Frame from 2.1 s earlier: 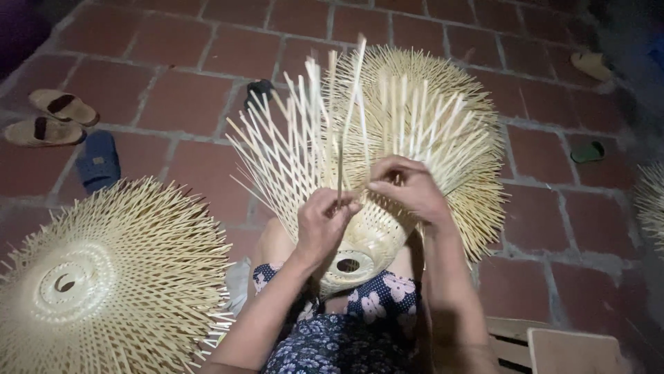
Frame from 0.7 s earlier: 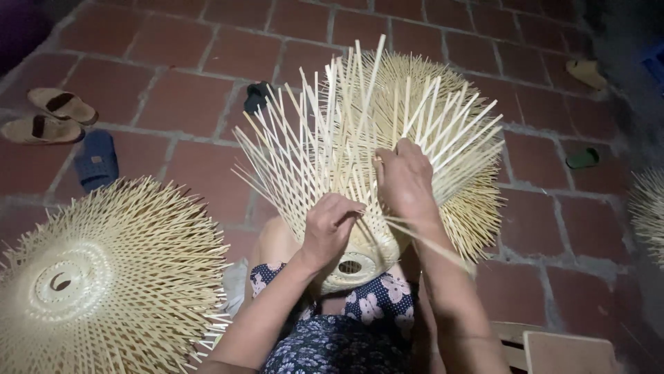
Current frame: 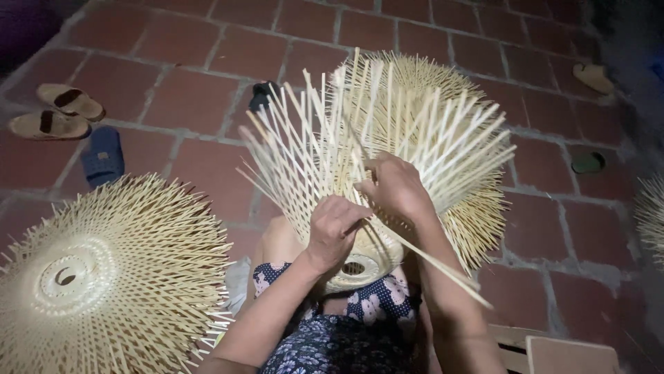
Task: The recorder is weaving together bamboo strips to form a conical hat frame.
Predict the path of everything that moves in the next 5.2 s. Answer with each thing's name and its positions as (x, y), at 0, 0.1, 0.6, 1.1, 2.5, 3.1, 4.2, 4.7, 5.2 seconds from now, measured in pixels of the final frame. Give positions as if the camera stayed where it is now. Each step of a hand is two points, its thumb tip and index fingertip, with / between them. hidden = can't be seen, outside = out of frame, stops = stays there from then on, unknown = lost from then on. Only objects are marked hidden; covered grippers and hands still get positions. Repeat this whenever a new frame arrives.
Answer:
partly woven bamboo hat frame: (368, 199) (366, 199) (359, 198) (389, 189) (372, 198) (372, 199) stops
left hand: (368, 213)/(367, 212) (359, 209)/(360, 208) (335, 191)/(330, 175) (364, 191)/(357, 191) (370, 211)/(374, 205) (376, 214)/(376, 214) (374, 212)/(365, 205) (370, 207)/(361, 200) (364, 211)/(366, 201)
right hand: (357, 187)/(367, 174) (355, 187)/(361, 182) (369, 171)/(368, 168) (432, 170)/(427, 171) (403, 183)/(408, 179) (391, 178)/(394, 169) (415, 171)/(431, 148) (438, 180)/(440, 178) (394, 180)/(392, 175)

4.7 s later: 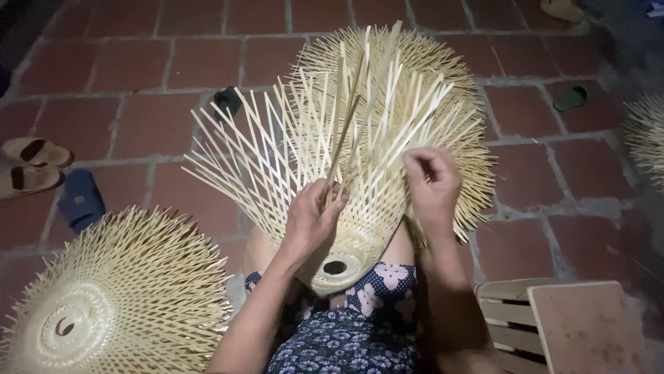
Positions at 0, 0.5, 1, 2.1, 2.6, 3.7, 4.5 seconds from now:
left hand: (345, 200)/(334, 195) (340, 205)/(339, 194) (341, 204)/(346, 200) (344, 210)/(346, 204) (346, 206)/(347, 203) (337, 202)/(331, 200) (329, 197)/(311, 181)
right hand: (407, 159)/(408, 156) (364, 168)/(362, 163) (350, 179)/(354, 172) (351, 170)/(360, 161) (354, 168)/(348, 161) (357, 166)/(353, 159) (357, 161)/(355, 158)

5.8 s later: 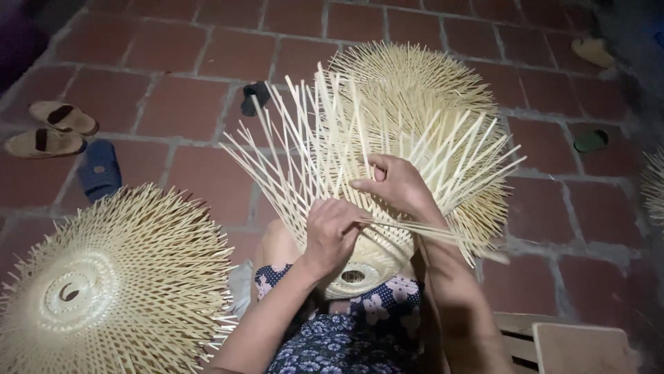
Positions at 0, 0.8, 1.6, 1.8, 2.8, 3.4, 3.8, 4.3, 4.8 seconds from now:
left hand: (366, 215)/(367, 217) (358, 212)/(360, 214) (359, 209)/(349, 202) (356, 212)/(348, 208) (349, 208)/(347, 207) (354, 207)/(343, 201) (355, 206)/(341, 204) (356, 207)/(343, 200) (352, 211)/(348, 209)
right hand: (355, 185)/(362, 168) (373, 167)/(372, 159) (379, 193)/(379, 187) (363, 166)/(369, 141) (359, 174)/(358, 170) (368, 188)/(368, 176) (368, 157)/(368, 151) (356, 185)/(365, 179) (353, 201)/(350, 169)

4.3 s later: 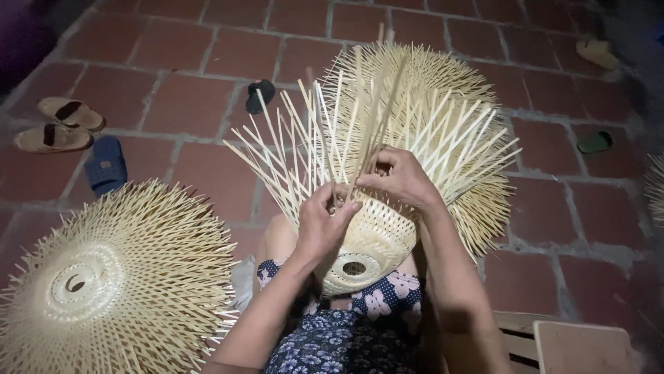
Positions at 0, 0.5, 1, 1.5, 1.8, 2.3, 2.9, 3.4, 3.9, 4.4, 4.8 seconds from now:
partly woven bamboo hat frame: (368, 199) (369, 201) (367, 199) (370, 197) (370, 198) (370, 195) (365, 197) (361, 197) (376, 176) (383, 199) (383, 199)
left hand: (359, 203)/(345, 196) (354, 207)/(351, 205) (358, 205)/(350, 202) (356, 206)/(346, 202) (353, 200)/(345, 194) (349, 199)/(342, 196) (359, 163)/(359, 134) (354, 177)/(339, 140) (343, 182)/(338, 180) (368, 204)/(358, 189) (374, 209)/(361, 197)
right hand: (359, 182)/(368, 176) (356, 198)/(354, 166) (364, 180)/(361, 172) (393, 149)/(407, 132) (383, 163)/(389, 146) (376, 172)/(381, 170) (366, 170)/(364, 166) (365, 173)/(366, 169) (428, 156)/(430, 165) (416, 180)/(417, 183) (410, 180)/(412, 171)

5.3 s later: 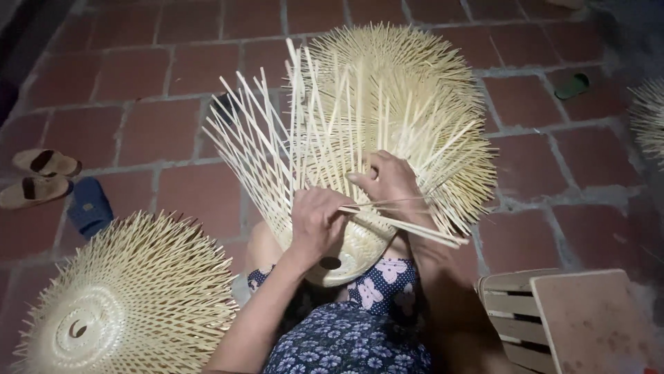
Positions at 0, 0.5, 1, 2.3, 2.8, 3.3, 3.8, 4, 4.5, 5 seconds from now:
left hand: (348, 208)/(349, 204) (347, 205)/(337, 196) (345, 196)/(336, 196) (344, 204)/(335, 196) (340, 207)/(340, 206) (338, 205)/(338, 205) (344, 206)/(340, 200) (343, 208)/(343, 205) (333, 205)/(336, 201) (331, 204)/(325, 197)
right hand: (349, 178)/(356, 163) (371, 167)/(377, 142) (369, 173)/(362, 156) (361, 168)/(373, 141) (356, 167)/(366, 164) (343, 184)/(346, 176) (357, 162)/(367, 127) (357, 167)/(356, 154) (337, 184)/(340, 175) (352, 167)/(353, 151)

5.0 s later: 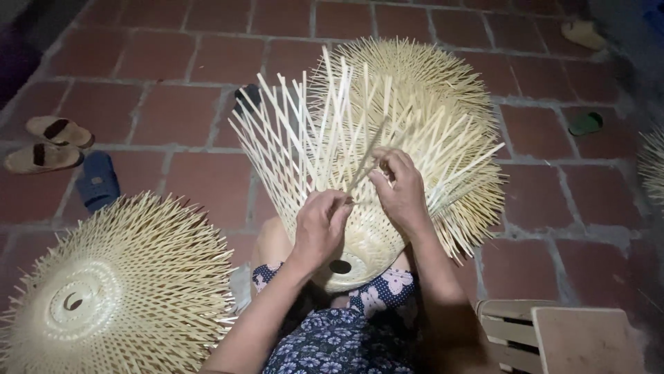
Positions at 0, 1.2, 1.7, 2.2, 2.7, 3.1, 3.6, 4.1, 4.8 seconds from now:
left hand: (349, 206)/(344, 198) (354, 210)/(352, 205) (350, 203)/(343, 200) (340, 195)/(328, 192) (346, 206)/(342, 207) (341, 203)/(337, 204) (338, 201)/(331, 198) (343, 209)/(339, 207) (344, 205)/(341, 206)
right hand: (372, 172)/(374, 156) (347, 182)/(355, 165) (374, 173)/(371, 165) (369, 166)/(370, 158) (358, 169)/(366, 166) (356, 183)/(359, 176) (368, 190)/(370, 181) (354, 163)/(361, 154) (331, 183)/(339, 166)

